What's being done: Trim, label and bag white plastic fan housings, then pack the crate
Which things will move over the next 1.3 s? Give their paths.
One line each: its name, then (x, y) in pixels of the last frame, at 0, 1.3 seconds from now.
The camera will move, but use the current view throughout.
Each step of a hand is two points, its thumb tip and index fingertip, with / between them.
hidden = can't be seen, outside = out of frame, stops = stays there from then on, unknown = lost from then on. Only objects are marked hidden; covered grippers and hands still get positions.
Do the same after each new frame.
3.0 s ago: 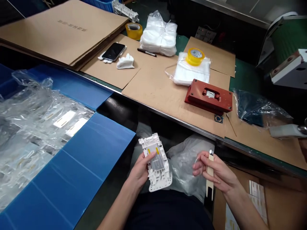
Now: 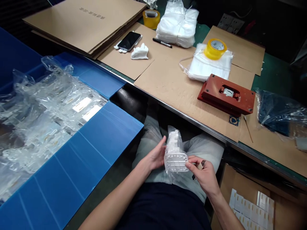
white plastic fan housing: (175, 153) (169, 142)
clear plastic bag: (175, 152) (180, 163)
cream-handled trimming knife: (201, 165) (212, 164)
left hand: (167, 137)/(174, 144) (169, 147)/(175, 138)
right hand: (186, 162)/(187, 164) (207, 152)/(199, 148)

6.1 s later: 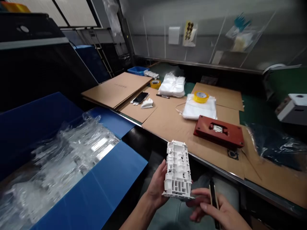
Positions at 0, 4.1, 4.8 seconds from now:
cream-handled trimming knife: (213, 195) (206, 211) (208, 195)
white plastic fan housing: (178, 170) hidden (157, 193)
right hand: (201, 205)/(190, 195) (218, 220)/(204, 207) (217, 209)/(209, 192)

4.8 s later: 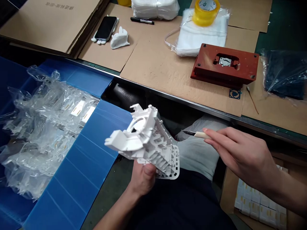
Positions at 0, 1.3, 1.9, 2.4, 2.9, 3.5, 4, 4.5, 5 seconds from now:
cream-handled trimming knife: (201, 135) (186, 147) (188, 149) (204, 128) (200, 133) (189, 144) (190, 143) (189, 146) (186, 151)
white plastic fan housing: (146, 142) (177, 154) (178, 154) (169, 144) (151, 133) (139, 131) (139, 131) stops
left hand: (136, 164)/(153, 140) (165, 134)/(186, 139) (167, 135)/(189, 141) (156, 134)/(175, 132) (157, 132)/(152, 124) (156, 132)/(139, 116) (155, 131)/(138, 118) stops
right hand: (210, 144)/(203, 132) (188, 200)/(169, 178) (189, 200)/(172, 179) (191, 148)/(178, 139) (197, 133)/(197, 125) (181, 150)/(184, 135) (180, 150)/(185, 134) (177, 156)/(183, 137) (176, 156)/(180, 142)

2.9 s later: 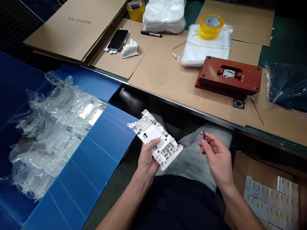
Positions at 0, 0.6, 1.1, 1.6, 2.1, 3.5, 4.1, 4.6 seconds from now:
cream-handled trimming knife: (205, 142) (194, 152) (195, 151) (194, 155) (190, 159) (227, 126) (223, 127) (200, 146)
white plastic fan housing: (155, 139) (146, 137) (145, 137) (145, 138) (143, 137) (178, 187) (179, 189) (182, 184)
left hand: (162, 139)/(157, 130) (161, 138)/(146, 123) (161, 138)/(144, 124) (161, 138)/(144, 124) (161, 139)/(143, 124) (155, 143)/(189, 160) (159, 145)/(192, 168) (166, 144)/(191, 155)
right hand: (202, 141)/(201, 133) (185, 158)/(189, 143) (185, 158)/(190, 142) (181, 164)/(188, 145) (180, 164)/(184, 150) (201, 153)/(191, 135) (197, 157)/(191, 139) (193, 149)/(190, 146)

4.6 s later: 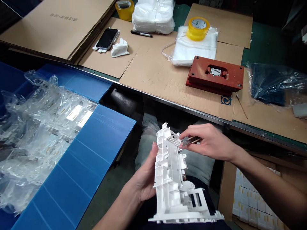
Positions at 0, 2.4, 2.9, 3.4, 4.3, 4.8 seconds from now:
cream-handled trimming knife: (191, 141) hidden hidden (273, 186) (201, 153) (202, 155)
white plastic fan housing: (174, 178) (209, 164) (213, 166) (189, 160) (179, 152) (179, 153)
silver label plate with yellow strips: hidden (294, 168) (295, 169) (259, 173) (177, 146) (178, 148)
left hand: (157, 141)/(183, 150) (194, 142)/(215, 145) (198, 144)/(218, 147) (177, 141)/(200, 141) (171, 142)/(179, 138) (171, 143)/(178, 138)

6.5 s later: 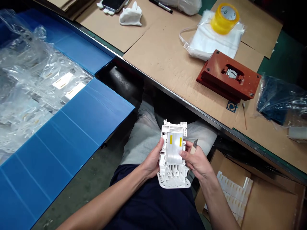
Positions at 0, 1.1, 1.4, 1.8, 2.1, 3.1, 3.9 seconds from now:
cream-handled trimming knife: (194, 148) (191, 154) (187, 162) (183, 162) (185, 156) hidden hidden
white plastic fan housing: (174, 154) (172, 152) (170, 154) (169, 153) (168, 152) (163, 152) (157, 151)
silver label plate with yellow strips: (175, 147) (173, 148) (169, 153) (168, 153) (168, 150) (165, 147) (157, 143)
left hand: (163, 137)/(181, 143) (180, 161)/(172, 136) (174, 164)/(168, 139) (173, 160)/(168, 142) (175, 160)/(166, 140) (173, 149)/(164, 134) (169, 143)/(159, 130)
right hand: (179, 153)/(174, 141) (176, 154)/(173, 146) (172, 160)/(172, 148) (171, 156)/(171, 150) (173, 151)/(172, 144) (208, 137)/(202, 133) (230, 114)/(227, 110)

